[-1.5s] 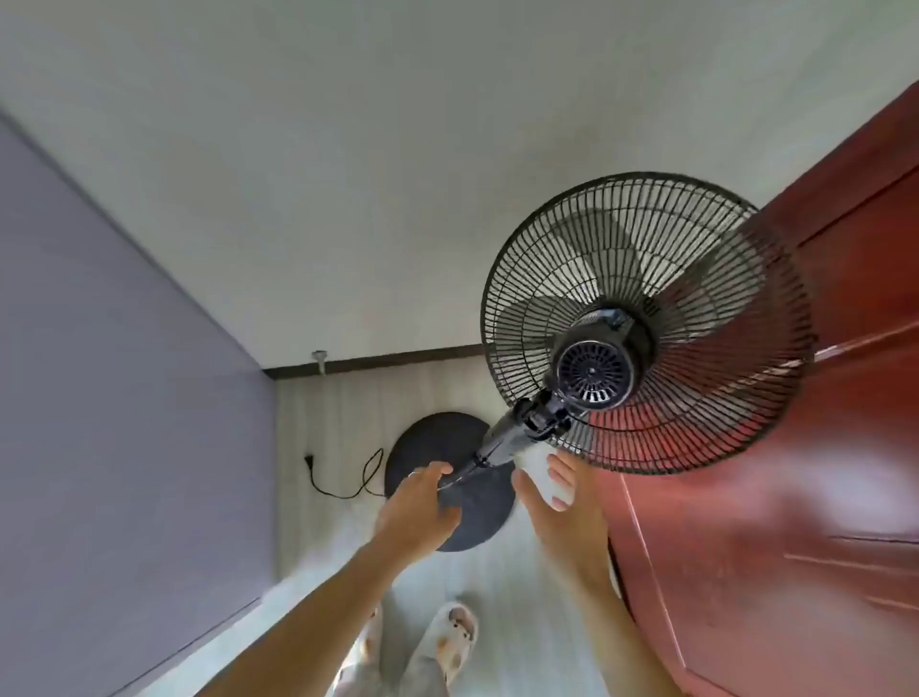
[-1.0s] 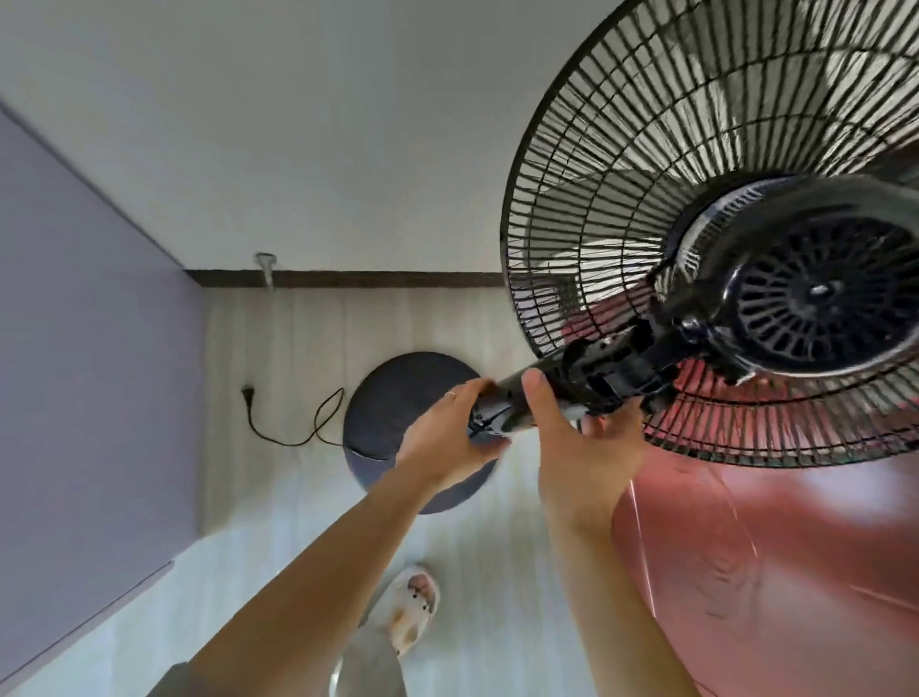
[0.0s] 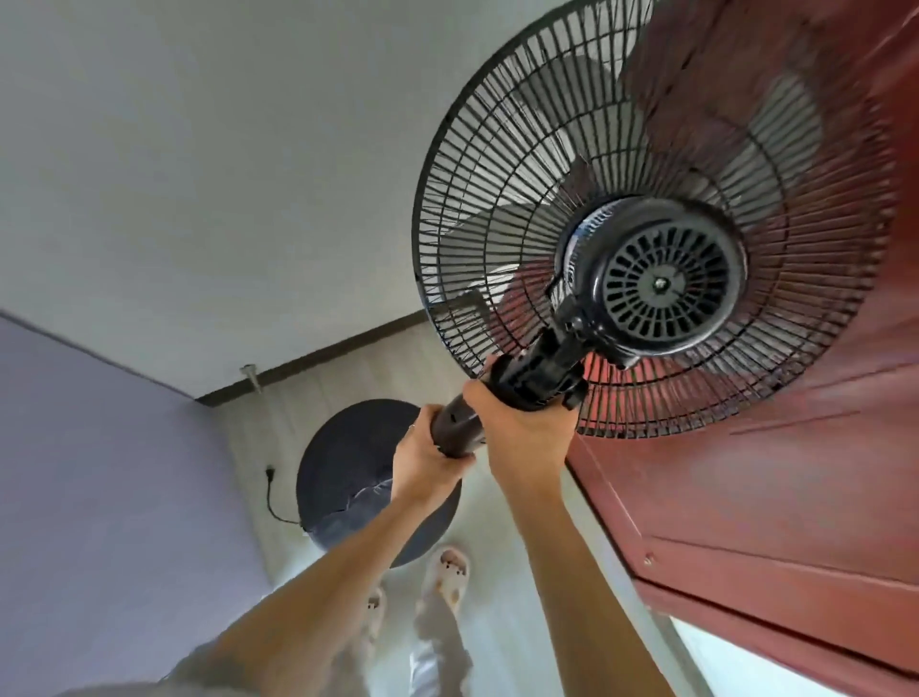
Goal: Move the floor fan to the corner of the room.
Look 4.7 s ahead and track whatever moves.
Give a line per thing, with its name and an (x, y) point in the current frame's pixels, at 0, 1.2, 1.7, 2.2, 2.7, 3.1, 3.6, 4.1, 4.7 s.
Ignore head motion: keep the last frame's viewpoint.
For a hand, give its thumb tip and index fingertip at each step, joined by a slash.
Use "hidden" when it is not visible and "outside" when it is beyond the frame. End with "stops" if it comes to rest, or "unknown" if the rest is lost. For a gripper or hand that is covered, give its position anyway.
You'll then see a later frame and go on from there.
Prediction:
left hand: (474, 456)/(456, 421) outside unknown

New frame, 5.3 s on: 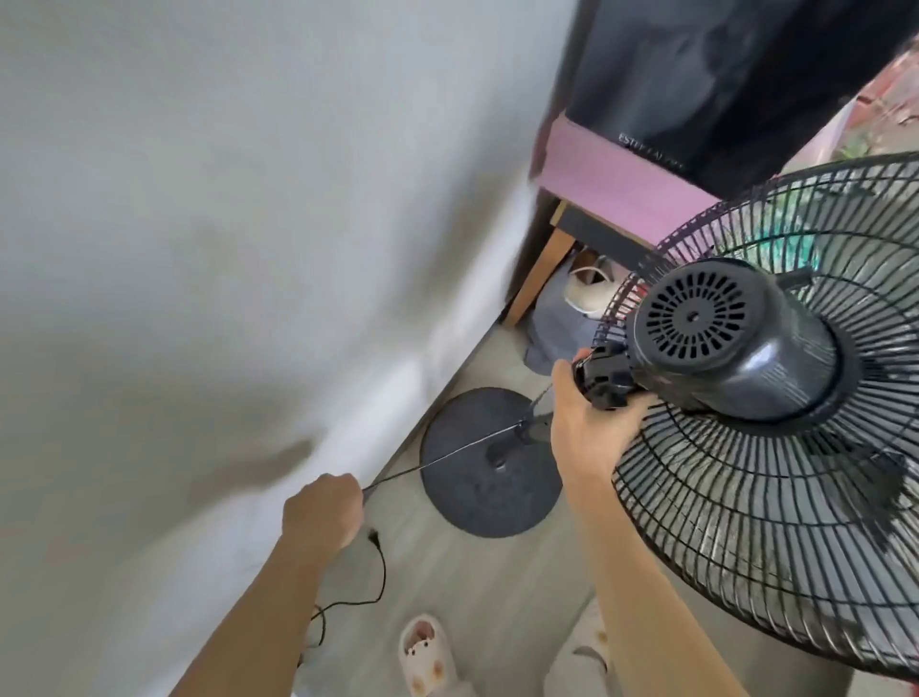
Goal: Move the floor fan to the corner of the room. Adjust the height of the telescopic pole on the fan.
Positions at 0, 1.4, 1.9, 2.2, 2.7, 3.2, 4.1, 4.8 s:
black pedestal floor fan: (596, 388) (562, 390) (541, 399) (535, 387) (537, 402) (542, 405) (541, 404) (538, 415)
left hand: (335, 499)/(340, 513) (476, 451)/(477, 437) (510, 454)/(503, 436) (508, 445)/(505, 447) (507, 461)/(505, 464) (508, 460)/(510, 463) (508, 461)/(509, 464) (522, 482)/(508, 477)
right hand: (560, 360)/(616, 342) (527, 482)/(546, 448) (502, 445)/(506, 433) (488, 436)/(498, 426) (492, 451)/(495, 453) (494, 466)/(494, 460) (495, 460)/(494, 452) (497, 457)/(508, 446)

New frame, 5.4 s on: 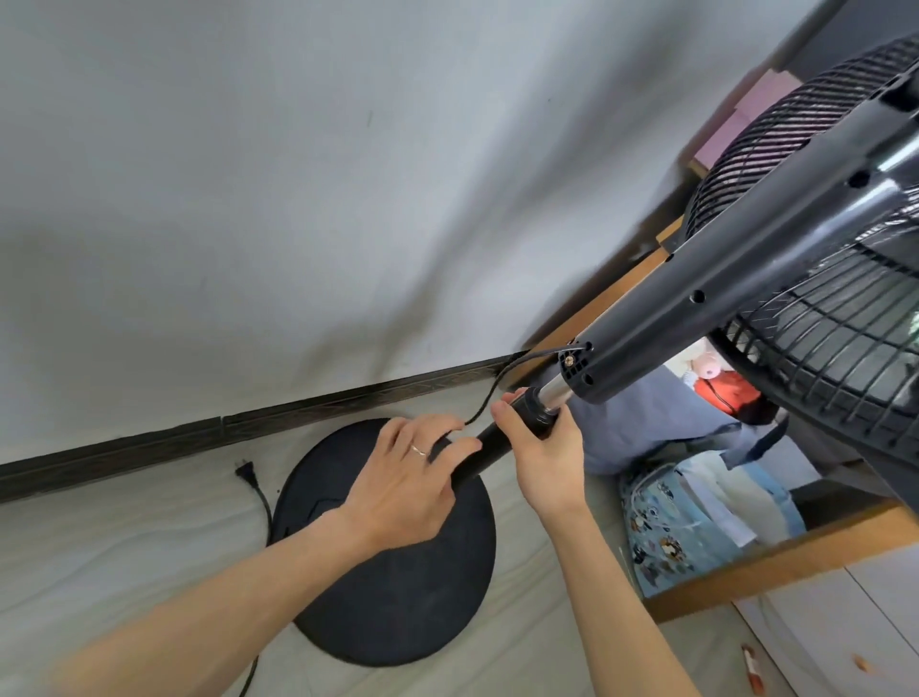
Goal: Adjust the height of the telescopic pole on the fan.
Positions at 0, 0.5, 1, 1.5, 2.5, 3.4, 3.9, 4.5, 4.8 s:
black pedestal floor fan: (610, 352) (620, 340) (617, 350) (619, 365) (605, 370) (604, 360) (611, 359) (610, 364) (614, 354)
left hand: (444, 482)/(471, 435) (473, 487)/(473, 443) (500, 466)/(492, 455) (488, 469)/(489, 462) (486, 478)/(472, 462) (487, 469)/(465, 456) (491, 464)/(482, 455) (479, 478)/(488, 466) (480, 474)/(492, 459)
right hand: (500, 405)/(511, 403) (505, 408)/(518, 408) (493, 388)/(510, 403) (500, 406)/(507, 387) (480, 439)/(488, 408) (496, 425)/(512, 423) (483, 397)/(516, 412) (485, 417)/(520, 425) (488, 391)/(526, 421)

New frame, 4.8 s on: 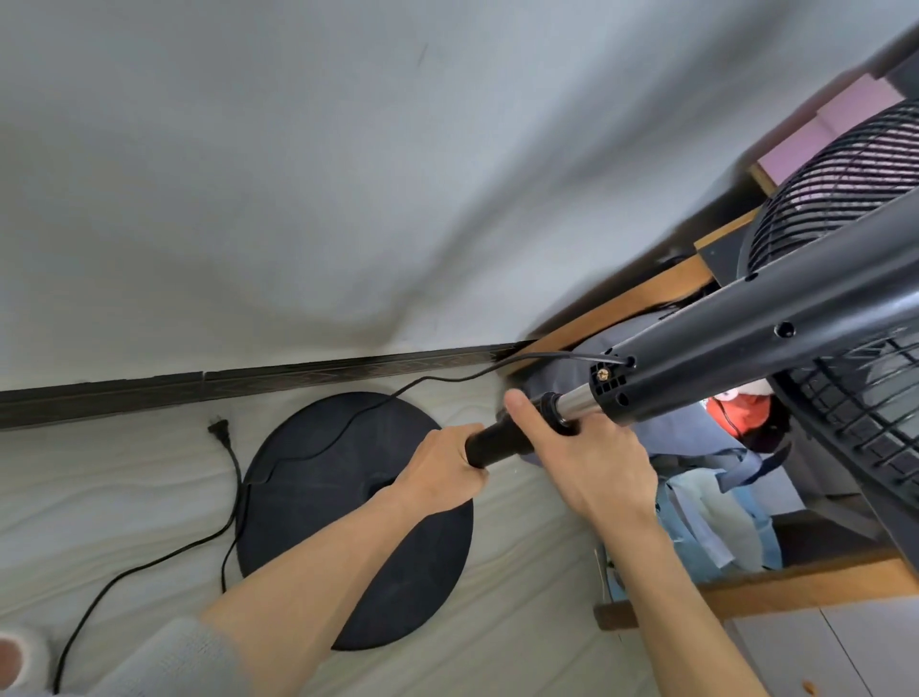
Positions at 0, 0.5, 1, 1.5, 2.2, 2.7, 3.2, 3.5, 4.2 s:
black pedestal floor fan: (646, 371) (648, 376) (644, 377) (639, 380) (616, 377) (615, 376) (618, 376) (629, 381) (620, 369)
left hand: (477, 472)/(492, 458) (476, 475)/(490, 459) (473, 478)/(489, 464) (475, 478)/(488, 465) (472, 472)/(487, 461) (476, 472)/(488, 462) (477, 476)/(491, 461) (475, 481)/(482, 470) (517, 438)/(509, 430)
right hand: (509, 394)/(541, 428) (511, 406)/(549, 439) (516, 422)/(551, 431) (512, 419)/(539, 405) (526, 430)/(555, 403) (528, 429)/(557, 402) (571, 405)/(582, 375) (573, 380)/(588, 369) (549, 345)/(574, 338)

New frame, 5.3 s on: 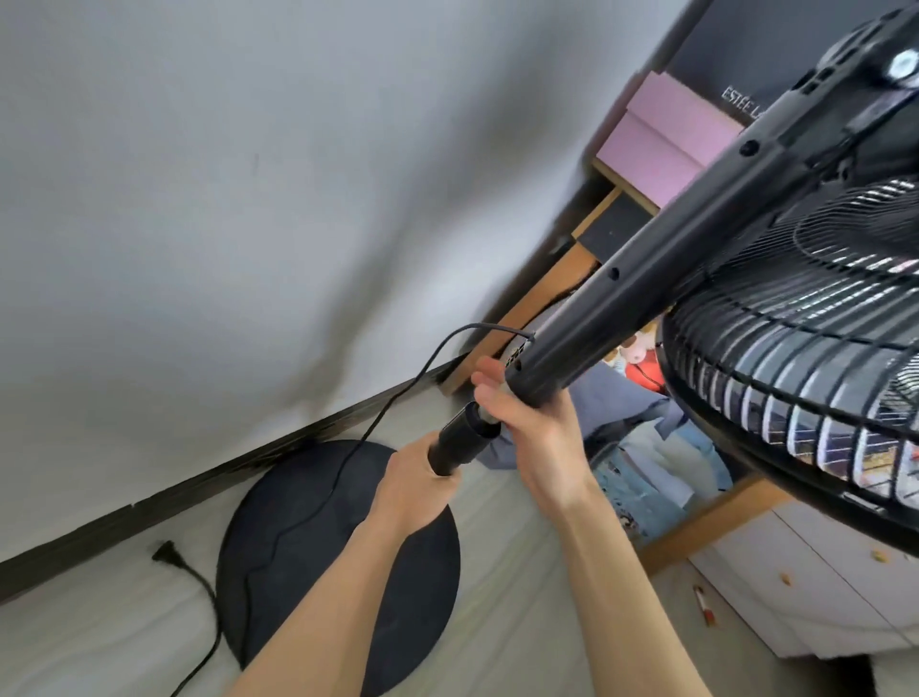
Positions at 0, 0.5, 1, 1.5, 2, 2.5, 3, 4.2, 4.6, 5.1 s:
black pedestal floor fan: (560, 352) (559, 354) (561, 360) (596, 331) (604, 324) (601, 324) (610, 320) (623, 300) (667, 276) (655, 252)
right hand: (474, 385)/(493, 361) (480, 361)/(478, 359) (479, 348)/(496, 392) (504, 331)/(533, 367) (494, 349)/(503, 373) (462, 372)/(455, 401) (485, 359)/(509, 390) (479, 365)/(489, 399) (510, 342)/(529, 379) (480, 359)/(518, 394)

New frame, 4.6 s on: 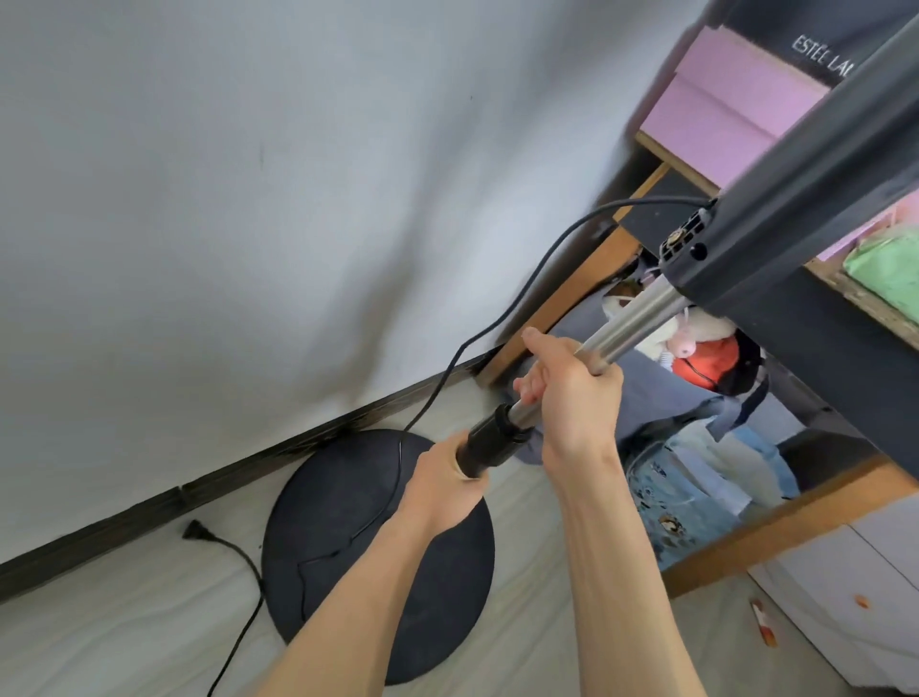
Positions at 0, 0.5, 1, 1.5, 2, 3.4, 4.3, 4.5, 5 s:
black pedestal floor fan: (711, 259) (697, 232) (695, 250) (709, 230) (687, 248) (698, 250) (624, 205) (615, 191) (609, 193)
left hand: (483, 471)/(493, 463) (478, 469)/(487, 465) (470, 471)/(481, 460) (482, 463)/(486, 450) (481, 465)/(483, 457) (478, 485)/(475, 461) (614, 360)/(604, 373) (607, 357)/(603, 370) (592, 364)/(590, 370)
right hand: (530, 334)/(548, 375) (496, 353)/(535, 390) (498, 341)/(521, 380) (583, 267)/(600, 304) (539, 313)/(560, 333) (520, 328)/(532, 360) (490, 415)/(510, 415) (487, 428)/(505, 419) (491, 457)/(518, 434)

